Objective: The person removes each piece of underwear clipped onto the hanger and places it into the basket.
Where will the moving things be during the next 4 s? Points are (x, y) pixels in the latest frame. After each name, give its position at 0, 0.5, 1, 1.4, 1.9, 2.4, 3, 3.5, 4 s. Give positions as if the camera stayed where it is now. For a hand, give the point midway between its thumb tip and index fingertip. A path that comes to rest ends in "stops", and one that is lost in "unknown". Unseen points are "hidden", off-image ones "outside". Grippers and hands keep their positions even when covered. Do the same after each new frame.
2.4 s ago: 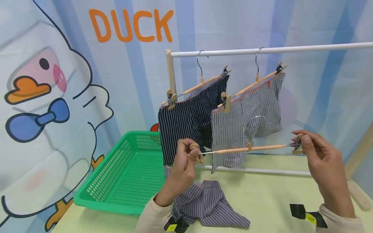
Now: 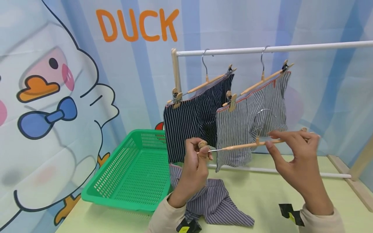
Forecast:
wooden clip hanger: (258, 144) (256, 142) (258, 143) (259, 144) (263, 143) (262, 142) (264, 137) stops
left hand: (205, 144) (205, 144) (206, 144) (206, 145) (211, 145) stops
right hand: (261, 137) (257, 141) (252, 142) (251, 144) (256, 142) (255, 141) (259, 135) stops

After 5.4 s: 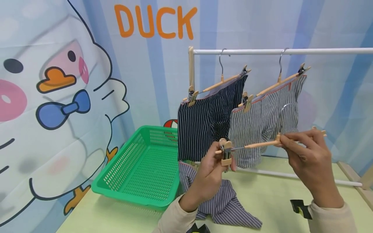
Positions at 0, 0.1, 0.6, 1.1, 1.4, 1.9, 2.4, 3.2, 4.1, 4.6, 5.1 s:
wooden clip hanger: (278, 141) (278, 141) (283, 137) (292, 131) (297, 128) (302, 125) (308, 120) (319, 109) (332, 91) (334, 86) (333, 79)
left hand: (226, 151) (226, 151) (228, 155) (229, 157) (228, 157) (230, 159) (232, 160) (235, 162) (241, 165) (241, 164) (238, 165)
right hand: (272, 139) (272, 140) (275, 135) (283, 130) (287, 126) (291, 123) (293, 118) (300, 106) (313, 89) (314, 85) (312, 80)

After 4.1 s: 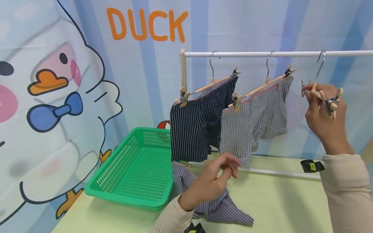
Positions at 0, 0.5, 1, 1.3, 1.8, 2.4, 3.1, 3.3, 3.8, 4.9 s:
wooden clip hanger: (315, 92) (316, 87) (316, 80) (315, 77) (312, 82) (308, 87) (299, 85) stops
left hand: (232, 163) (232, 162) (229, 164) (229, 167) (227, 172) (225, 172) (222, 172) (222, 172) (222, 175) (216, 181)
right hand: (298, 90) (299, 86) (297, 82) (297, 79) (295, 82) (291, 87) (289, 90) (289, 91) (284, 102) (267, 119)

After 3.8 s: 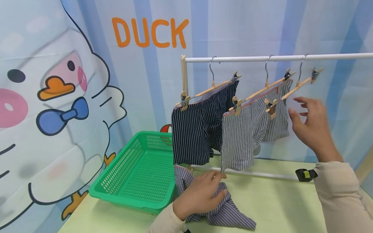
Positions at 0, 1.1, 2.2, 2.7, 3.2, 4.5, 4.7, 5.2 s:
purple striped underwear: (222, 210) (222, 210) (219, 205) (217, 203) (217, 205) (211, 201) (210, 199) (206, 193)
left hand: (223, 178) (217, 183) (214, 190) (212, 193) (212, 201) (208, 183) (207, 179) (201, 169)
right hand: (284, 105) (267, 121) (249, 133) (243, 136) (240, 138) (243, 137) stops

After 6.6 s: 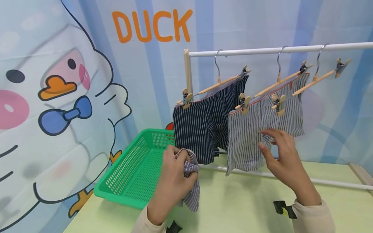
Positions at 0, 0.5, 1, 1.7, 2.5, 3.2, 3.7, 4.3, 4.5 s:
purple striped underwear: (189, 177) (178, 173) (169, 169) (162, 165) (162, 174) (162, 181) (162, 183) stops
left hand: (190, 165) (180, 160) (169, 155) (161, 152) (162, 161) (161, 168) (158, 173) (159, 171) (162, 167)
right hand: (254, 138) (255, 138) (256, 138) (256, 138) (261, 137) stops

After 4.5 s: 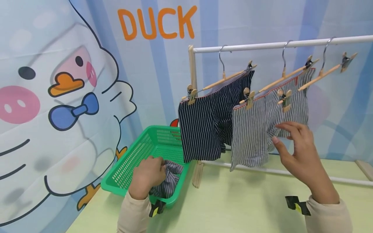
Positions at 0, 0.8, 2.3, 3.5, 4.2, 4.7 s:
purple striped underwear: (168, 179) (150, 180) stops
light grey striped underwear: (268, 116) (268, 116) (268, 116) (261, 129) stops
left hand: (166, 163) (176, 158) (200, 153) (202, 155) (205, 153) (208, 145)
right hand: (267, 133) (263, 133) (249, 102) (246, 99) stops

